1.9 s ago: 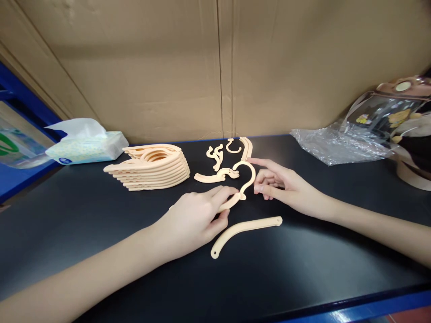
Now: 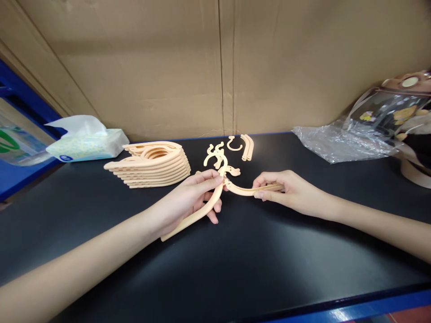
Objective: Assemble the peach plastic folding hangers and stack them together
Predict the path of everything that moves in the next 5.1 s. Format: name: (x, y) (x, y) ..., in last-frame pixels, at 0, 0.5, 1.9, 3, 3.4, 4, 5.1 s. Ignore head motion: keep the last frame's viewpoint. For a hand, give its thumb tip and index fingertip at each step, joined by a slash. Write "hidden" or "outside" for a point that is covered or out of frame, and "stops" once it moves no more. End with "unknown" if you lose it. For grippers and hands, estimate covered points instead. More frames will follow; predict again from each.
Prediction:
peach hanger body with hook: (214, 197) (218, 198) (226, 205) (232, 202) (233, 203) (235, 201) (234, 207)
long curved peach hanger arm: (251, 192) (254, 193) (255, 207) (259, 210) (259, 210) (260, 209) (261, 192)
left hand: (225, 178)/(225, 187) (231, 183)/(234, 187) (236, 199)/(240, 202) (240, 200)/(240, 216) (240, 202)/(234, 222) (239, 203)/(231, 224) (244, 218)/(226, 220)
right hand: (254, 195)/(257, 197) (253, 199)/(254, 197) (251, 210)/(272, 209) (251, 213)/(283, 217) (251, 213)/(286, 216) (252, 213)/(287, 214) (262, 208)/(255, 203)

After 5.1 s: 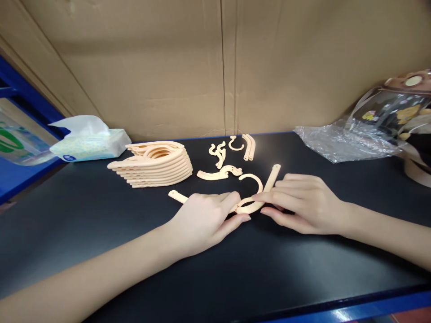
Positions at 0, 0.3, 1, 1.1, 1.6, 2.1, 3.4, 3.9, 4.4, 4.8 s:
peach hanger body with hook: (237, 206) (239, 206) (262, 212) (268, 212) (274, 206) (266, 203) (273, 192) (269, 197) (263, 202) (262, 202)
long curved peach hanger arm: (265, 191) (260, 188) (260, 169) (258, 168) (263, 171) (256, 170) (271, 163) (270, 162) (269, 165) (269, 166)
notched peach hanger end piece: (216, 177) (216, 177) (216, 177) (216, 177) (216, 177) (221, 176) (224, 177) (236, 195) (234, 202) (235, 204)
left hand: (247, 217)/(229, 219) (247, 217)/(230, 219) (245, 222)/(233, 218) (244, 220)/(234, 217) (239, 209)/(236, 211) (227, 190)/(236, 178) (222, 189)/(232, 171) (237, 199)/(234, 208) (246, 210)/(226, 213) (243, 210)/(226, 213)
right hand: (266, 207)/(258, 203) (262, 208)/(252, 197) (266, 182)/(265, 185) (270, 179)/(266, 180) (270, 172)/(268, 174) (259, 207)/(254, 197) (261, 198)/(261, 194) (261, 203)/(263, 202) (261, 207)/(263, 203) (260, 208)/(262, 204)

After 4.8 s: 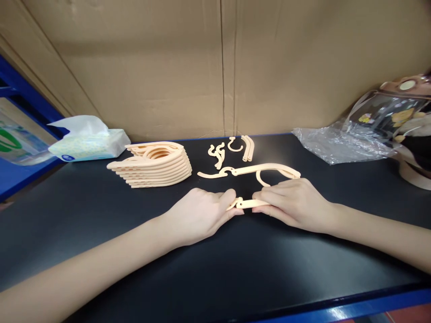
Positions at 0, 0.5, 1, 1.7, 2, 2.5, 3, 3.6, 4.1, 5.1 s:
peach hanger body with hook: (259, 203) (258, 204) (259, 204) (258, 205) (259, 204) (258, 205) (261, 205) (267, 209) (263, 202) (261, 205)
long curved peach hanger arm: (267, 167) (263, 172) (263, 172) (264, 172) (264, 172) (264, 171) (264, 170) (256, 172) (255, 165) (257, 164)
notched peach hanger end piece: (233, 204) (233, 209) (229, 209) (228, 209) (227, 211) (229, 211) (228, 212) (230, 220) (240, 179) (246, 190)
left hand: (241, 211)/(224, 213) (238, 210)/(220, 210) (236, 208)/(221, 213) (234, 207)/(220, 213) (233, 208)/(222, 214) (236, 210)/(225, 214) (237, 211)/(229, 214) (236, 221)/(227, 222) (226, 198)/(242, 198) (241, 217)/(240, 202)
right hand: (257, 208)/(260, 205) (256, 210)/(256, 209) (255, 209)/(256, 210) (256, 209)/(256, 210) (255, 209)/(256, 210) (256, 209)/(259, 209) (259, 214)/(255, 205) (263, 178)/(259, 180) (264, 176)/(259, 175) (266, 175)/(261, 175)

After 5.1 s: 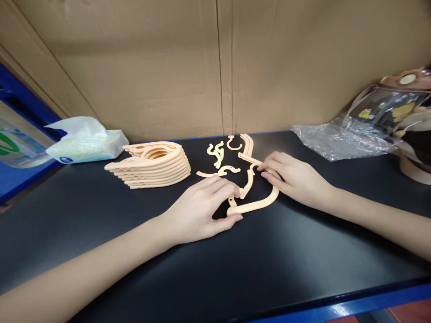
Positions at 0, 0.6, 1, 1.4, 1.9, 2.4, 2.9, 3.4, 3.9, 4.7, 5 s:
peach hanger body with hook: (261, 204) (258, 204) (258, 203) (256, 204) (256, 207) (259, 210) (265, 215) (249, 223) (248, 178) (237, 172) (234, 170)
long curved peach hanger arm: (256, 162) (255, 164) (253, 168) (250, 181) (250, 181) (253, 185) (262, 189) (266, 209) (254, 192) (250, 192) (241, 193)
notched peach hanger end piece: (245, 189) (250, 200) (248, 200) (244, 196) (248, 201) (249, 203) (251, 200) (245, 195) (246, 185) (246, 171) (244, 169)
notched peach hanger end piece: (220, 173) (220, 173) (220, 173) (196, 177) (195, 177) (196, 178) (217, 176) (213, 172) (223, 181) (219, 209) (212, 230)
left hand: (240, 216)/(239, 202) (230, 214)/(242, 207) (230, 209)/(245, 203) (232, 204)/(242, 196) (232, 206)/(249, 200) (232, 207)/(250, 199) (237, 208)/(246, 200) (229, 196)/(236, 185) (224, 193)/(228, 188) (237, 204)/(239, 195) (232, 196)/(237, 194)
right hand: (265, 173)/(261, 174) (266, 172)/(258, 174) (266, 175)/(258, 179) (265, 184)/(258, 192) (262, 185)/(257, 192) (265, 186)/(258, 188) (268, 191)/(253, 179) (267, 195)/(251, 194) (271, 184)/(266, 184) (263, 192)/(257, 189) (258, 211)/(242, 204)

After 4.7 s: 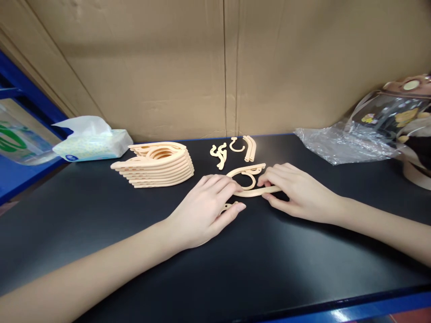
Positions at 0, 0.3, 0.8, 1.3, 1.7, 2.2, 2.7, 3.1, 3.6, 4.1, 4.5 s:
peach hanger body with hook: (242, 173) (239, 171) (236, 170) (234, 170) (227, 172) (232, 170) (236, 172) (235, 170) (240, 171) (240, 172) (240, 175)
long curved peach hanger arm: (255, 193) (245, 194) (249, 194) (246, 197) (246, 200) (245, 202) (245, 197) (245, 192) (247, 192) (248, 196) (248, 196)
notched peach hanger end piece: (251, 172) (249, 170) (246, 168) (244, 168) (239, 170) (240, 169) (242, 173) (241, 169) (246, 171) (247, 172) (247, 177)
notched peach hanger end piece: (225, 209) (218, 230) (231, 234) (265, 239) (281, 196) (291, 189) (284, 183) (272, 185) (276, 187) (277, 191) (276, 193)
left hand: (242, 205)/(243, 196) (238, 196)/(241, 195) (235, 192)/(242, 192) (237, 196)/(237, 193) (235, 193)/(230, 195) (240, 204)/(240, 199) (238, 200)/(235, 201) (237, 197)/(237, 197) (238, 199)/(238, 199) (240, 200)/(238, 205) (239, 200)/(237, 203)
right hand: (267, 193)/(260, 191) (263, 213)/(246, 205) (259, 235)/(236, 211) (263, 217)/(252, 214) (285, 192)/(287, 204) (289, 196)/(295, 194) (280, 188)/(286, 194) (271, 185)/(278, 198) (267, 195)/(278, 203) (268, 200)/(275, 207) (268, 200)/(274, 206)

